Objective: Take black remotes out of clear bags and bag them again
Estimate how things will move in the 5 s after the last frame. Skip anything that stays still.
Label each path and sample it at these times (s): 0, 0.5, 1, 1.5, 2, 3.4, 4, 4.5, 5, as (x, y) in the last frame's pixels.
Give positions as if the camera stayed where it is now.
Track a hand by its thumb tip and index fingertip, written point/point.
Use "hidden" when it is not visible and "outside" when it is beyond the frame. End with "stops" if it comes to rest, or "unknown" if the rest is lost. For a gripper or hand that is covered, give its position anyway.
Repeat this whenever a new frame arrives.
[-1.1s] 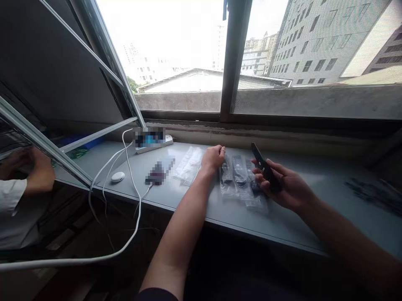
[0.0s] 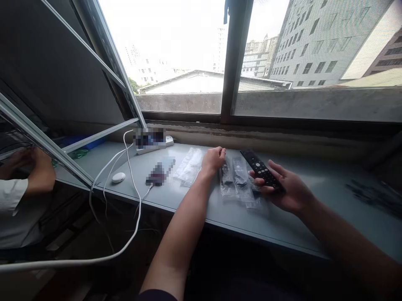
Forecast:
right hand: (266, 164)/(254, 165) (264, 166)/(251, 164) (263, 168)/(252, 163) (265, 166)/(253, 164) (265, 164)/(252, 163) (265, 165)/(254, 163) (266, 164)/(254, 165) (259, 171)/(257, 163) (254, 177)/(254, 171)

